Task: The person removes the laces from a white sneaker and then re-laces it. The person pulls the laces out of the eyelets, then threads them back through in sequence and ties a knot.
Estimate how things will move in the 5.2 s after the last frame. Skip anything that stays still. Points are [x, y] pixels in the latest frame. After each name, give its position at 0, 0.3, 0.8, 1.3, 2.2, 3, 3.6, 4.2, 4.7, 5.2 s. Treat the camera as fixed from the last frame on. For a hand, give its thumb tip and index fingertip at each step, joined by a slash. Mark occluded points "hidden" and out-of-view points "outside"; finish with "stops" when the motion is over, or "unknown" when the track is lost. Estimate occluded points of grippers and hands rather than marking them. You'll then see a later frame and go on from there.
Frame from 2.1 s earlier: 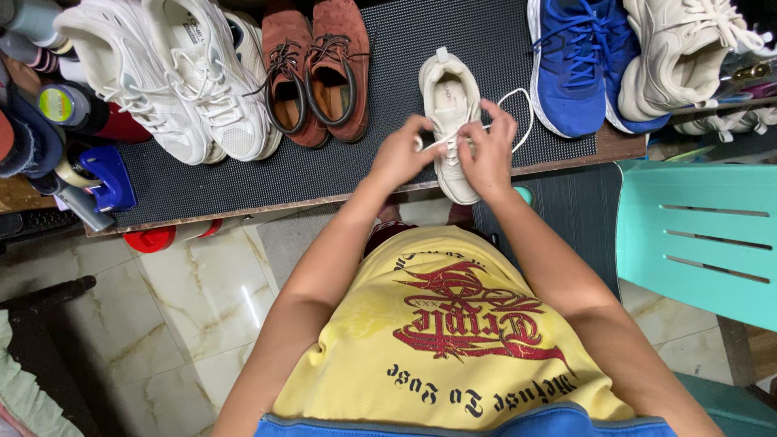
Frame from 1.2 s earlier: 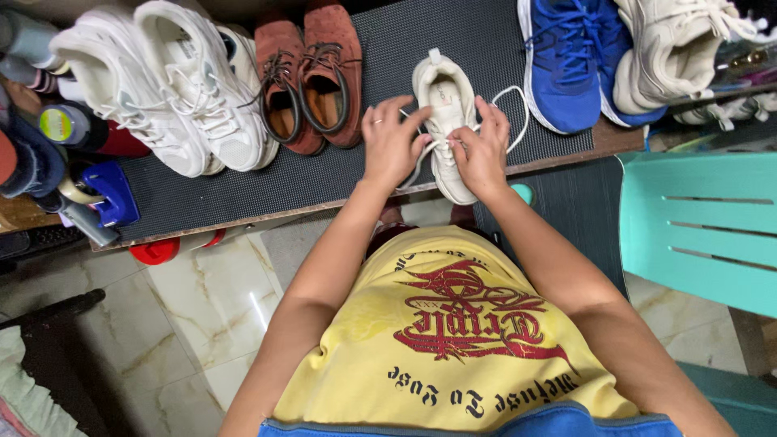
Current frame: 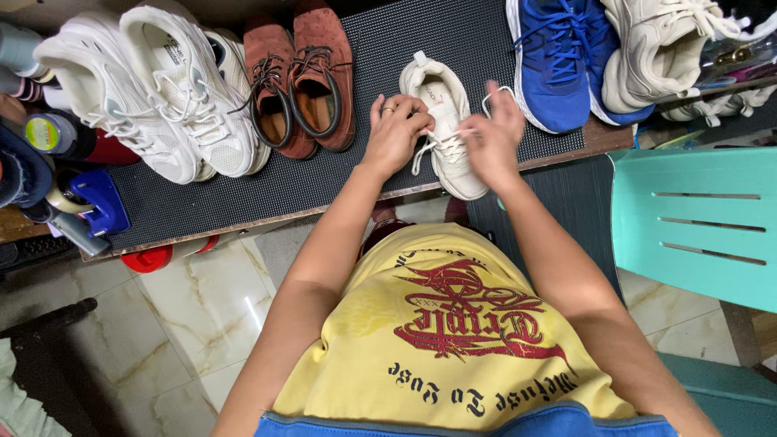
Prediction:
white shoelace: [450, 142] [469, 136] [445, 147] [463, 139] [460, 142] [458, 144] [456, 147] [467, 138] stops
left hand: [426, 131]/[428, 130] [421, 132]/[424, 129] [423, 134]/[426, 130] [421, 134]/[422, 130] [442, 147]/[423, 135] [443, 159]/[429, 148] [418, 169]/[419, 173] [462, 136]/[457, 122] [429, 169]/[430, 164] [454, 159]/[448, 135]
right hand: [463, 135]/[464, 133] [525, 124]/[535, 113] [451, 138]/[454, 136] [509, 135]/[509, 125] [477, 138]/[482, 128] [468, 122]/[473, 123] [473, 117]/[477, 119] stops

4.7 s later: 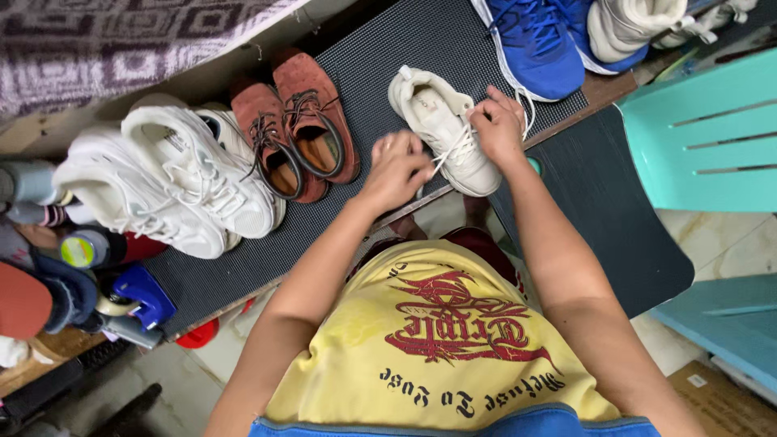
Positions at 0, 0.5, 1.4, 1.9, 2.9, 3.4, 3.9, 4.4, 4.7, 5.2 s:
small white sneaker: [446, 131] [446, 124] [437, 135] [439, 135] [435, 139] [430, 137] [433, 136] [431, 135] [434, 135] [435, 129]
white shoelace: [459, 148] [460, 142] [443, 159] [453, 150] [461, 150] [439, 163] [466, 145] [442, 159] [460, 146] [454, 144]
left hand: [430, 178]/[429, 173] [452, 164]/[443, 142] [426, 154]/[432, 136] [417, 153]/[421, 149] [415, 155]/[418, 153] [414, 151]/[417, 147] [414, 150]/[417, 145] [414, 151]/[419, 146] [413, 153]/[420, 147] [451, 145]/[444, 140]
right hand: [472, 115]/[476, 116] [472, 119]/[474, 118] [456, 148]/[456, 141] [483, 134]/[484, 134] [514, 114]/[515, 110] [448, 151]/[450, 149] [540, 97]/[546, 92] [445, 152]/[447, 149] [488, 129]/[491, 129] [452, 136]/[466, 127]

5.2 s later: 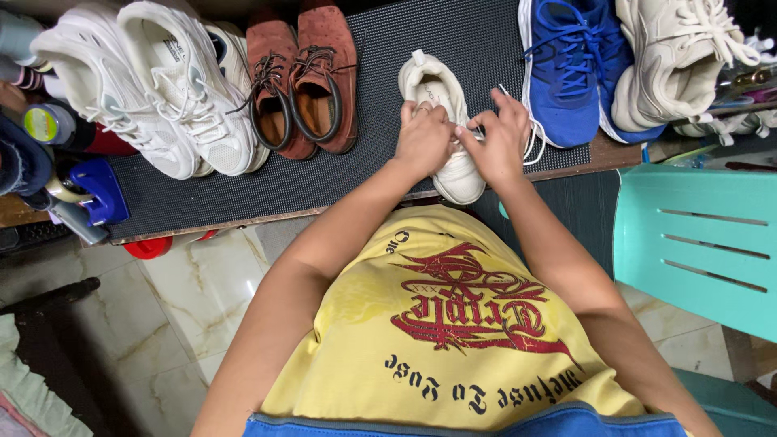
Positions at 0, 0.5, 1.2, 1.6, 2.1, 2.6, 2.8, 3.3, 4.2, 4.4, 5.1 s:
white shoelace: [460, 143] [455, 149] [461, 141] [447, 149] [461, 142] [443, 149] [444, 150] [460, 144] [436, 153] [436, 153] [454, 144]
left hand: [457, 144]/[450, 137] [449, 145]/[448, 142] [458, 137]/[455, 131] [382, 174]/[391, 176] [457, 145]/[455, 137] [385, 179]/[389, 177] [399, 166]/[394, 164] [450, 141]/[452, 138] [391, 174]/[398, 174] [391, 165]/[395, 165] [443, 141]/[439, 137]
right hand: [459, 134]/[475, 128] [464, 130]/[473, 124] [469, 129]/[472, 128] [473, 123]/[477, 123] [470, 125]/[474, 122] [473, 124]/[476, 125] [473, 124]/[477, 123] [470, 128]/[475, 125] stops

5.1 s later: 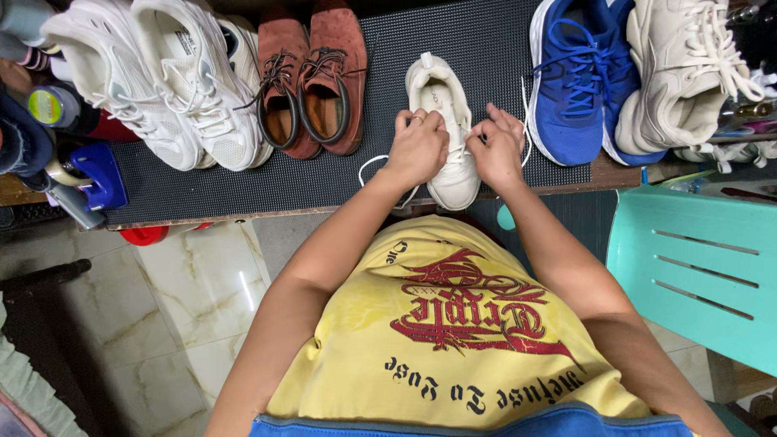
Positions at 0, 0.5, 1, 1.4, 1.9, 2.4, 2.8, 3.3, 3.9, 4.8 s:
white shoelace: [455, 154] [450, 163] [444, 160] [442, 158] [450, 153] [438, 160] [461, 151] [437, 158] [486, 141] [476, 130]
left hand: [444, 150]/[441, 146] [425, 174]/[426, 165] [425, 145]/[429, 146] [427, 147]/[432, 145] [424, 150]/[422, 150] [424, 148]/[427, 147] stops
right hand: [467, 140]/[471, 138] [467, 140]/[471, 131] [460, 153]/[462, 151] [464, 156]/[461, 147] [489, 138]/[489, 138] [442, 159]/[442, 153] [516, 126]/[517, 128] [442, 159]/[444, 153] [536, 117]/[541, 117] [495, 128]/[495, 123]

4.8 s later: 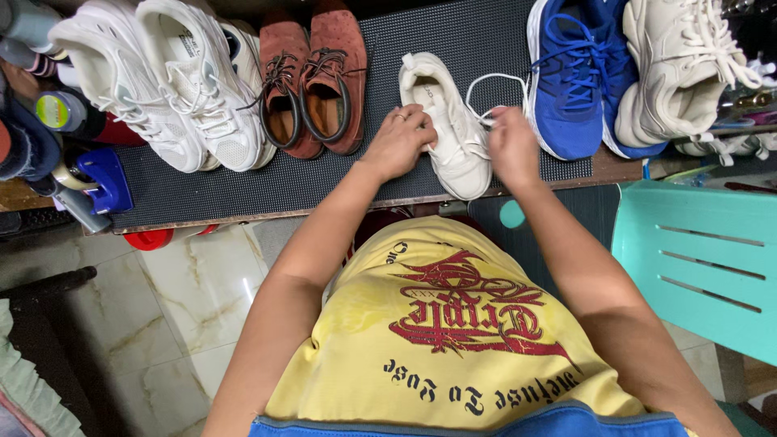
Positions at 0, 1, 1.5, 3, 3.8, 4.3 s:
small white sneaker: [446, 125] [460, 113] [462, 115] [465, 119] stops
white shoelace: [482, 127] [493, 123] [502, 115] [499, 124] [506, 115] [489, 134]
left hand: [431, 146]/[434, 142] [449, 163]/[452, 163] [479, 163]/[468, 138] [460, 160]/[458, 154] [474, 145]/[470, 141] [426, 146]/[432, 156]
right hand: [502, 125]/[501, 120] [482, 135]/[489, 130] [481, 139]/[492, 131] [489, 135]/[497, 134] [485, 139]/[491, 139] [494, 135]/[498, 136]

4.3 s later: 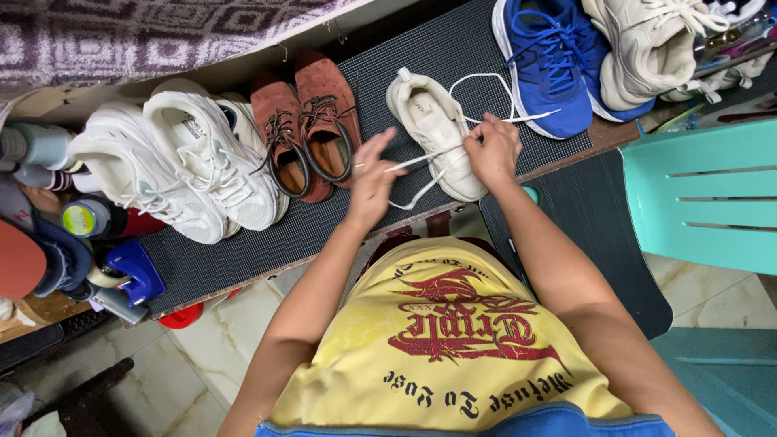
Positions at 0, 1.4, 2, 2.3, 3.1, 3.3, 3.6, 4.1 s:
white shoelace: [452, 144] [461, 147] [472, 142] [476, 140] [460, 149] [462, 142] [473, 141] [473, 139]
left hand: [394, 168]/[405, 176] [423, 177]/[434, 156] [428, 163]/[430, 164] [428, 162]/[432, 161] stops
right hand: [466, 141]/[471, 140] [482, 147]/[483, 135] [526, 124]/[528, 124] [531, 128]/[537, 112] [471, 159]/[464, 148] [451, 164]/[452, 158] [501, 124]/[498, 129] [451, 160]/[450, 157]

